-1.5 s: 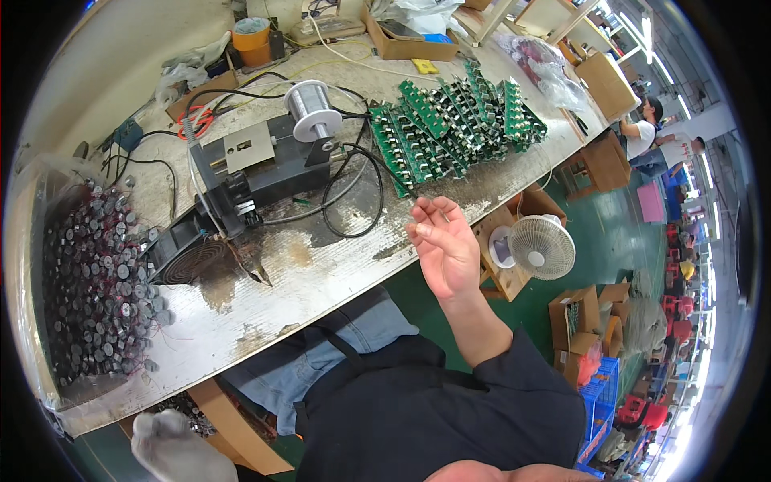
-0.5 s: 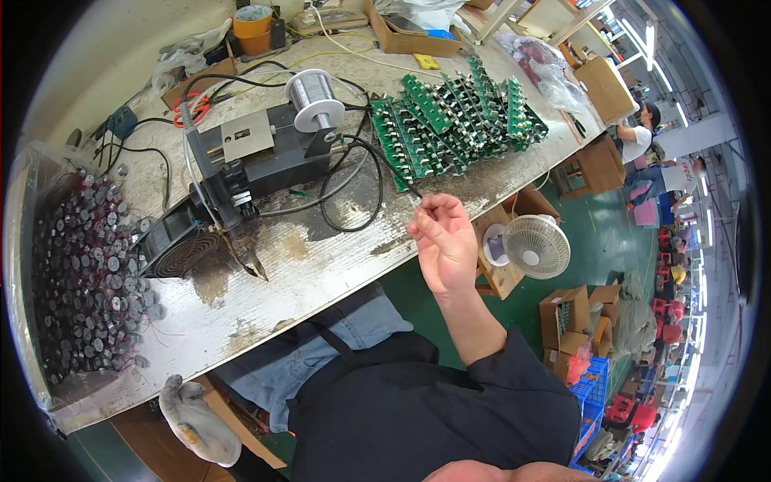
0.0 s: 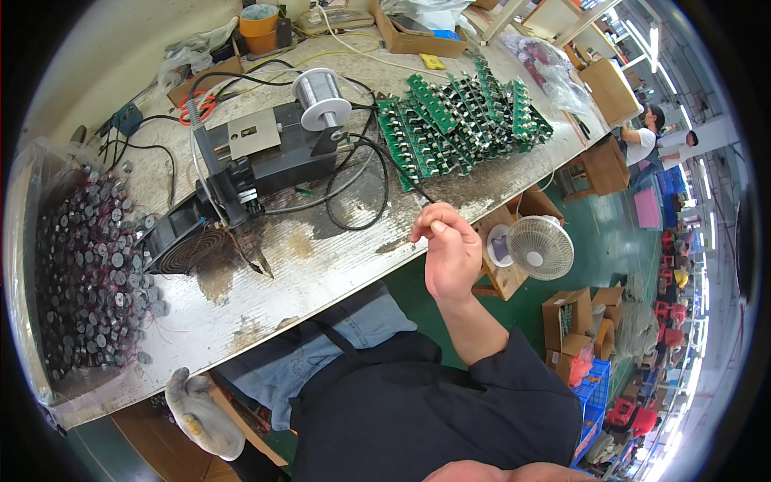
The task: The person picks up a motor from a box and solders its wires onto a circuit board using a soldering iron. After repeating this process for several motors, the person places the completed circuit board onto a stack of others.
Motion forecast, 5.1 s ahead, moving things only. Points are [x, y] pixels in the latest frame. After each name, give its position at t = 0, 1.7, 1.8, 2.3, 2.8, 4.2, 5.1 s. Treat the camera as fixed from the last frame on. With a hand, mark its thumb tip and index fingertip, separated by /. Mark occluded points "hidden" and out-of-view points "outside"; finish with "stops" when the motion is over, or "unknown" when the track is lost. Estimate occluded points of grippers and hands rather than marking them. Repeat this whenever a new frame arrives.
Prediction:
green circuit board strip: [520, 108] [520, 108] [520, 108] [521, 102] [521, 107] [376, 255] [322, 293]
left hand: [186, 420]/[175, 375] [189, 396]/[186, 356] [187, 391]/[188, 361] [188, 385]/[187, 350] [193, 384]/[189, 354] [153, 324]/[166, 313] [261, 302]/[267, 300]
right hand: [436, 225]/[424, 221] [416, 200]/[438, 226] [456, 178]/[444, 197] [511, 110]/[533, 103] [531, 104]/[537, 100] [370, 256]/[371, 252] [320, 288]/[314, 274]

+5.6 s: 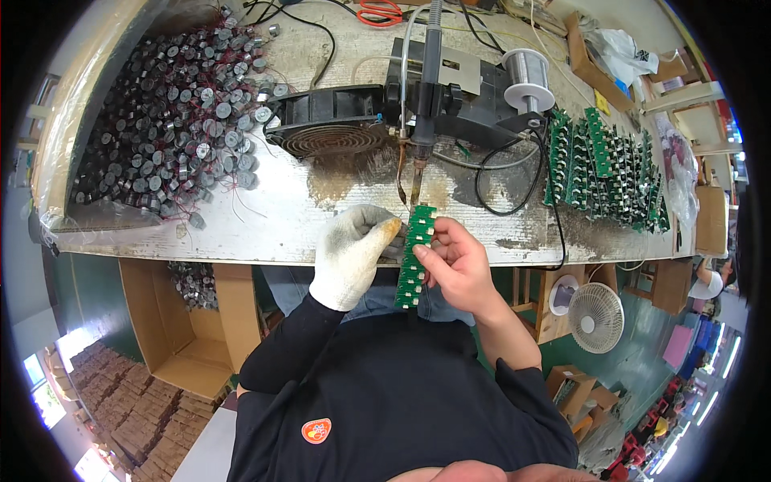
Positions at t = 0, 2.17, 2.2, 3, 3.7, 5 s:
left hand: [390, 222]/[395, 224] [392, 219]/[397, 221] [392, 219]/[397, 222] [401, 220]/[402, 224] [306, 224]/[297, 205] [297, 230]/[295, 217]
right hand: [420, 251]/[420, 234] [417, 258]/[419, 240] [417, 258]/[419, 240] [419, 255]/[419, 235] [429, 244]/[428, 222] [421, 250]/[426, 213]

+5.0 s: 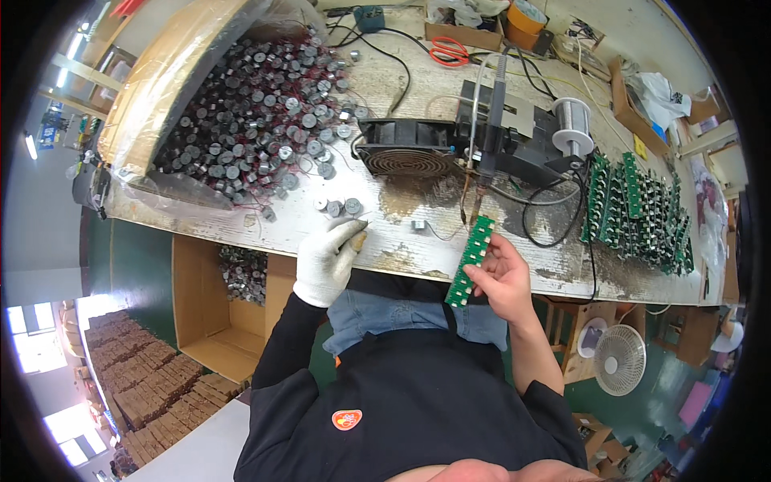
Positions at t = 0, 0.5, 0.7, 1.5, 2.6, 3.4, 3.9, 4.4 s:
small round silver motor with wires: [353, 206] [387, 234] [396, 233] hidden hidden [404, 228] stops
small round silver motor with wires: [335, 208] [382, 223] stops
left hand: [365, 236]/[364, 224] [437, 252]/[433, 251] [450, 249]/[445, 251] [450, 237]/[447, 241] [455, 239]/[451, 242] [313, 231]/[316, 219] [340, 249]/[341, 227] [344, 221]/[338, 216]

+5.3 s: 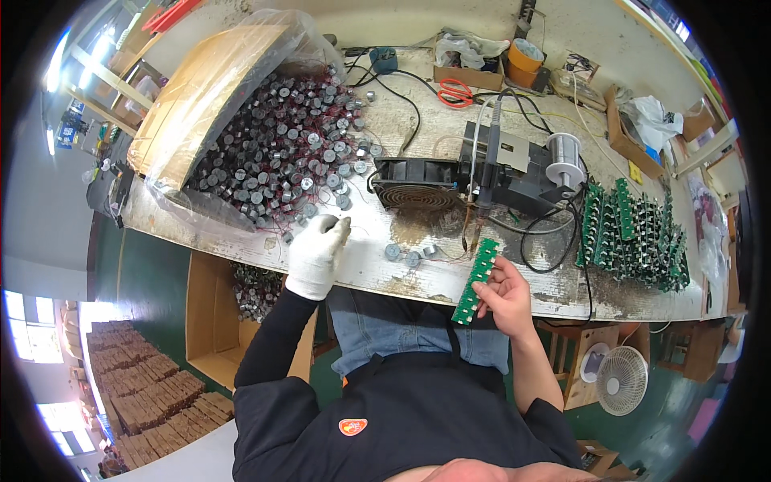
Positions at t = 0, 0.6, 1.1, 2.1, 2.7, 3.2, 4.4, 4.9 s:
green circuit board strip: [476, 281] [475, 280] [470, 282] [470, 274] [470, 275] [468, 277] [440, 272] [440, 269]
left hand: [344, 235]/[349, 222] [348, 229]/[356, 226] [437, 271]/[439, 270] [452, 264]/[453, 264] [451, 263]/[452, 265] [455, 268]/[455, 270] [391, 250]/[389, 225] [441, 290]/[425, 279]
right hand: [477, 286]/[483, 259] [476, 286]/[481, 258] [470, 298]/[483, 259] [467, 290]/[481, 252] [468, 288]/[480, 251] [466, 291]/[479, 254] [470, 284]/[481, 251] [471, 298]/[477, 275]

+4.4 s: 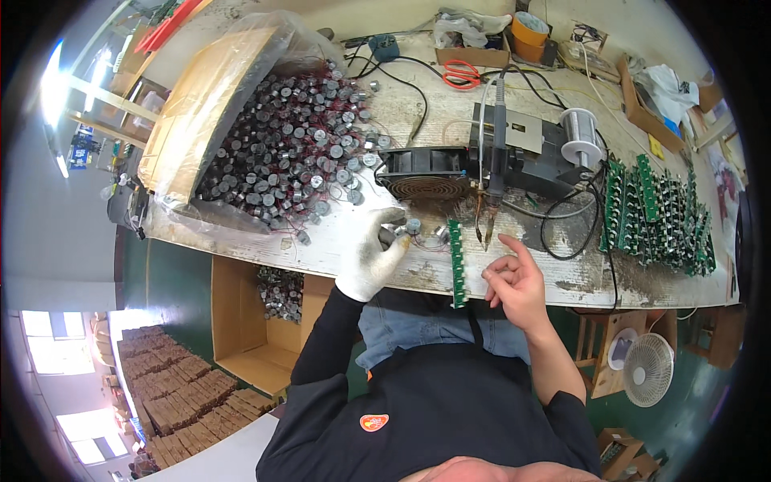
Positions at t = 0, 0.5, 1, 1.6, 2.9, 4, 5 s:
green circuit board strip: [458, 263] [457, 260] [499, 258] stops
small round silver motor with wires: [400, 231] [415, 237] stops
left hand: [406, 243]/[401, 218] [459, 282]/[443, 271] [388, 231]/[372, 218] [351, 225]/[347, 223] [468, 263]/[470, 264] [467, 254]/[469, 255] [472, 256]/[475, 262]
right hand: [489, 275]/[499, 239] [490, 289]/[496, 265] [503, 269]/[505, 249] [496, 270]/[505, 253] [493, 284]/[499, 251] stops

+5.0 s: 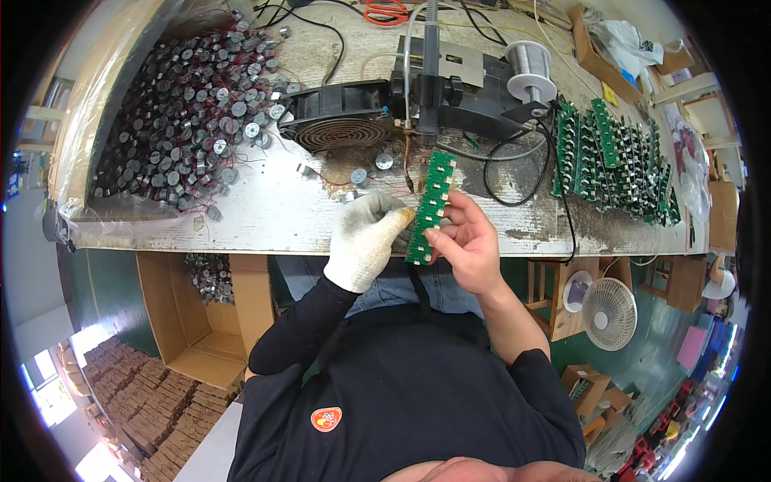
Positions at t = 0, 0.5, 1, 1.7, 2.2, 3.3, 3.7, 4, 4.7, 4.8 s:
green circuit board strip: [431, 207] [441, 197] [441, 198] [438, 200] [434, 198] [436, 184] [436, 185] stops
left hand: [405, 210]/[409, 216] [294, 182]/[281, 172] [279, 143]/[266, 126] [267, 198]/[259, 190] [379, 218]/[381, 216] [402, 200]/[399, 201] [401, 205]/[400, 206] stops
right hand: [432, 233]/[438, 194] [441, 218]/[449, 182] [443, 219]/[450, 184] [439, 220]/[445, 185] [430, 237]/[443, 184] [433, 227]/[447, 172] unknown

